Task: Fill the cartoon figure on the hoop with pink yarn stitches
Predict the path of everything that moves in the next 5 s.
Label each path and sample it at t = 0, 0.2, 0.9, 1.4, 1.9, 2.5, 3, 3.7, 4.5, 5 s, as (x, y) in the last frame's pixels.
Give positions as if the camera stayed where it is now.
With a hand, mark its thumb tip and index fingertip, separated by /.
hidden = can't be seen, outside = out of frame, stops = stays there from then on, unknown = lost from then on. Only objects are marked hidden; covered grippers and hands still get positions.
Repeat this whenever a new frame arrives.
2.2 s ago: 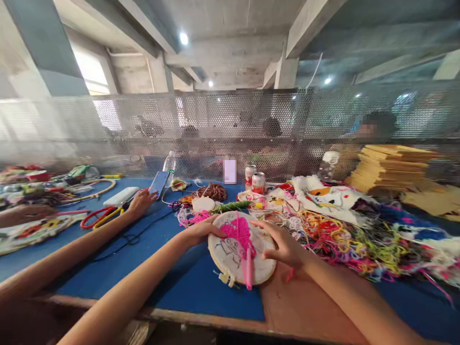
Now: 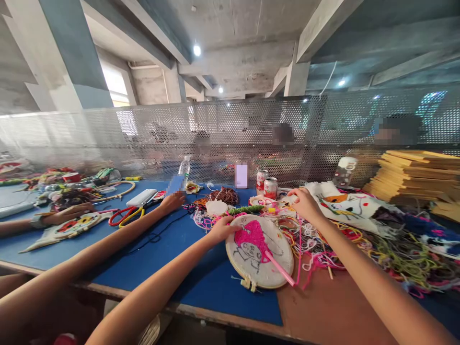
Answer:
embroidery hoop with cartoon fabric: (259, 251) (260, 252) (263, 252) (264, 251) (260, 242) (259, 241) (257, 238) (254, 240) (258, 236) (259, 235)
pink punch needle: (280, 269) (280, 269) (280, 269) (280, 269) (280, 269) (280, 269) (280, 269) (275, 256) (278, 225) (291, 224)
pink yarn strand: (300, 244) (297, 251) (294, 273) (294, 273) (294, 273) (294, 273) (294, 273) (291, 280) (288, 238) (298, 238)
left hand: (241, 227)/(240, 226) (242, 228)/(240, 226) (242, 223)/(244, 223) (242, 222)/(245, 221) (238, 217)/(239, 219) (238, 216)/(237, 220) (238, 214)/(238, 215) (239, 217)/(237, 220) (243, 218)/(241, 211) (243, 219)/(241, 209)
right hand: (293, 206)/(288, 198) (282, 207)/(278, 205) unknown

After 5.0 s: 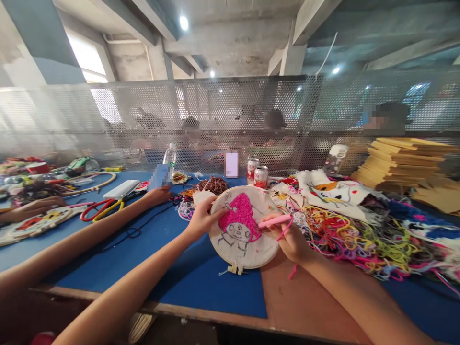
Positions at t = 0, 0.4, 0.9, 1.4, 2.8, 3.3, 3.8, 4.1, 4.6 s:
pink punch needle: (275, 221) (277, 222) (276, 224) (260, 233) (268, 229) (276, 227) (281, 223) (280, 224) (268, 236)
pink yarn strand: (285, 232) (286, 233) (287, 234) (268, 240) (274, 237) (280, 236) (284, 235) (284, 234) (274, 245)
right hand: (270, 225)/(258, 223) (272, 225)/(262, 224) (270, 227)/(261, 226) (255, 234)/(252, 234) (257, 231)/(254, 233) (261, 228)/(259, 231) (263, 226)/(260, 229) (263, 227)/(260, 230) (256, 234)/(252, 236)

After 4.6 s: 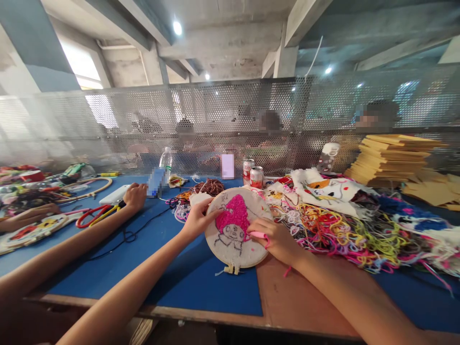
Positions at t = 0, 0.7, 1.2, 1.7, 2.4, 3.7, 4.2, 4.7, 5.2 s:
pink punch needle: (257, 235) (252, 232) (254, 236) (263, 223) (269, 220) (262, 222) (265, 220) (266, 220) (262, 227)
pink yarn strand: (267, 243) (260, 244) (264, 249) (274, 237) (280, 235) (273, 234) (275, 231) (276, 232) (273, 239)
right hand: (251, 234)/(248, 236) (251, 232)/(247, 235) (249, 235)/(245, 237) (257, 229)/(254, 230) (261, 226)/(257, 227) (256, 227)/(255, 230) (259, 225)/(255, 228) (260, 225)/(257, 229) (257, 234)/(256, 235)

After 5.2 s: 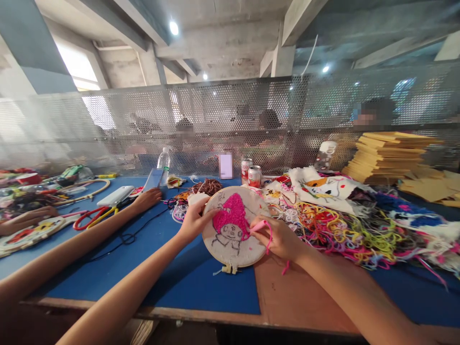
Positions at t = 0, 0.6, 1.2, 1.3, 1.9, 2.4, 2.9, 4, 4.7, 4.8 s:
pink punch needle: (259, 226) (267, 223) (273, 222) (275, 221) (267, 226) (263, 225) (264, 230) (254, 227) (259, 221) (260, 220)
pink yarn strand: (270, 239) (278, 237) (284, 238) (285, 238) (279, 241) (276, 240) (281, 246) (263, 240) (268, 234) (269, 232)
left hand: (218, 211)/(219, 201) (217, 209)/(218, 202) (218, 209)/(218, 202) (218, 209)/(218, 201) (218, 210)/(219, 201) (217, 209)/(219, 201) (219, 210)/(220, 203) (218, 210)/(219, 207) stops
right hand: (254, 233)/(253, 234) (257, 230)/(256, 232) (262, 230)/(261, 225) (262, 229)/(261, 222) (260, 233)/(259, 233) (253, 231)/(252, 232) (253, 236)/(254, 235) (252, 231)/(252, 236) (253, 226)/(252, 228) (253, 224)/(250, 226)

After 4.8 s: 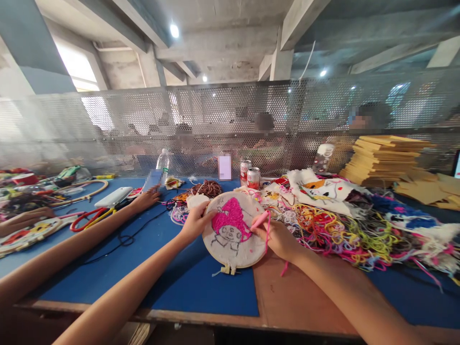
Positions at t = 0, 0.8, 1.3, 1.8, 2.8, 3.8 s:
embroidery hoop with cartoon fabric: (235, 230) (235, 228) (235, 228) (235, 229) (235, 230) (238, 242)
pink yarn strand: (268, 234) (275, 232) (271, 237) (265, 237) (268, 232) (264, 250)
left hand: (218, 211)/(217, 212) (217, 210)/(218, 204) (218, 210)/(220, 203) (216, 210)/(219, 205) (217, 211)/(219, 204) (222, 216)/(220, 222)

